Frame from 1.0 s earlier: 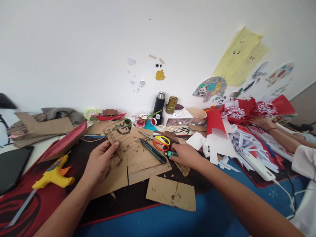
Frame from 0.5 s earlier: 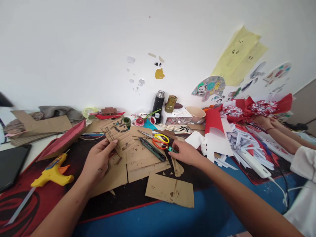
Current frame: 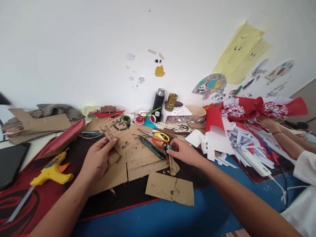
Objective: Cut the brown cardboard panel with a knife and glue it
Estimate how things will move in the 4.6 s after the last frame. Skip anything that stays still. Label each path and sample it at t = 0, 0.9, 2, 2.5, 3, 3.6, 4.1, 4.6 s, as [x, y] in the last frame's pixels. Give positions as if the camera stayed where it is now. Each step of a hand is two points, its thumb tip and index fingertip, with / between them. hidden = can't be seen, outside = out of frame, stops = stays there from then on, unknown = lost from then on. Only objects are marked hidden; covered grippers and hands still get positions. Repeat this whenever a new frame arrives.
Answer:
brown cardboard panel with slots: [118, 134] [118, 131] [126, 139] [128, 139] [129, 134] [128, 138] [129, 139] [129, 140]
teal lighter: [168, 147] [168, 147] [144, 140] [149, 141] [152, 141] [149, 146] stops
left hand: [119, 137]/[119, 136] [124, 138]/[122, 138] [118, 143]/[125, 136] [119, 144]/[128, 136] [115, 138]/[98, 119] [132, 144]/[127, 144] [131, 146]/[126, 148] [128, 146]/[127, 145]
right hand: [167, 151]/[170, 149] [164, 153]/[165, 146] [138, 142]/[140, 141] [145, 135]/[146, 140] [145, 137]/[147, 142] [142, 142]/[144, 147] [144, 141]/[145, 146] [143, 141]/[142, 146]

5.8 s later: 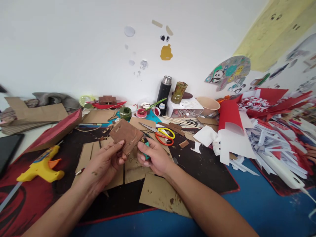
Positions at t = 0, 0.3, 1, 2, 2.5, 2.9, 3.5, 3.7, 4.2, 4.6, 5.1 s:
brown cardboard panel with slots: [126, 136] [122, 134] [125, 135] [125, 135] [122, 131] [107, 126] [116, 130] [119, 132] [120, 133] [122, 130] [122, 131]
teal lighter: [147, 149] [147, 148] [147, 149] [149, 148] [148, 145] [160, 138] [173, 145] [176, 147] [184, 152] stops
left hand: [128, 143]/[123, 142] [125, 140]/[120, 140] [131, 142]/[121, 145] [130, 142]/[124, 144] [126, 141]/[121, 140] [117, 136]/[111, 138] [125, 139]/[120, 144] [128, 143]/[123, 145] [129, 144]/[124, 146] [129, 141]/[125, 142] [125, 141]/[120, 140]
right hand: [137, 143]/[138, 147] [140, 140]/[142, 145] [137, 141]/[140, 146] [145, 138]/[148, 147] [143, 138]/[144, 145] [148, 139]/[146, 140] [164, 152]/[163, 145] [147, 146]/[147, 140] [130, 141]/[132, 142] [133, 143]/[137, 145] [135, 141]/[136, 144]

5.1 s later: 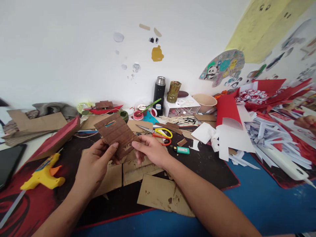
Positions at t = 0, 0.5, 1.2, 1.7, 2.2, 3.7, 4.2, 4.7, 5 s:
brown cardboard panel with slots: [117, 134] [118, 135] [118, 134] [118, 135] [131, 124] [143, 116] stops
large red cardboard boat hull: [55, 140] [55, 140] [55, 140] [55, 140] [55, 140] [58, 137] [59, 131] [60, 125] [61, 122]
left hand: [120, 144]/[116, 144] [122, 144]/[119, 146] [124, 145]/[122, 147] [125, 145]/[122, 146] [126, 148]/[128, 145] [70, 129]/[38, 125] unknown
right hand: [129, 143]/[132, 146] [129, 142]/[132, 146] [130, 142]/[133, 146] [130, 143]/[133, 145] [141, 130]/[144, 138] [154, 119]/[152, 128] stops

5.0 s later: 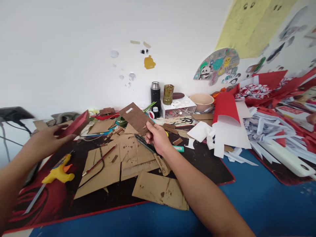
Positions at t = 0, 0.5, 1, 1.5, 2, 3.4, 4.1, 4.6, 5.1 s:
brown cardboard panel with slots: [136, 118] [137, 118] [135, 120] [133, 122] [120, 143] [135, 127] [134, 127] [117, 142] [91, 136]
large red cardboard boat hull: [73, 128] [125, 159] [116, 147] [123, 144] hidden [116, 146] stops
left hand: [80, 134]/[72, 128] [117, 167]/[125, 155] [111, 154]/[115, 144] [119, 152]/[120, 134] [109, 140]/[110, 138] [115, 148]/[111, 133] [118, 151]/[117, 136] [124, 155]/[124, 141] [97, 138]/[102, 139]
right hand: [146, 120]/[146, 128] [146, 120]/[147, 128] [145, 121]/[145, 129] [143, 123]/[144, 131] [134, 130]/[139, 141] [137, 130]/[144, 140] [135, 130]/[144, 139] [124, 150]/[121, 138] [128, 141]/[127, 134]

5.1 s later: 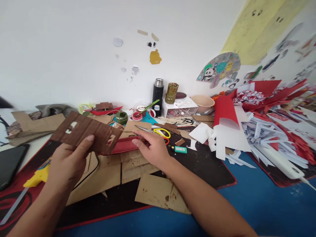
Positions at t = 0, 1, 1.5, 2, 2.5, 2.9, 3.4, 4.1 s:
brown cardboard panel with slots: [88, 134] [142, 122] [140, 123] [138, 125] [137, 126] [138, 125] [138, 126] [136, 127]
left hand: [97, 136]/[100, 138] [126, 150]/[127, 143] [128, 150]/[127, 143] [128, 151]/[128, 146] [131, 153]/[133, 146] [118, 145]/[121, 139] [110, 151]/[110, 145] [111, 151]/[109, 143]
right hand: [132, 140]/[129, 133] [149, 121]/[151, 133] [147, 122]/[149, 133] [146, 123]/[149, 136] stops

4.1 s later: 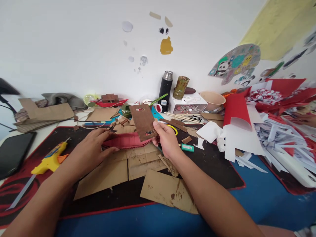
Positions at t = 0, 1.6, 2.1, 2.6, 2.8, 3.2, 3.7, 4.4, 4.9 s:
large red cardboard boat hull: [126, 140] [133, 144] [131, 143] [129, 143] [130, 143] [129, 142] [129, 142] [123, 141] [124, 140]
left hand: [116, 144]/[114, 136] [118, 141]/[128, 143] unknown

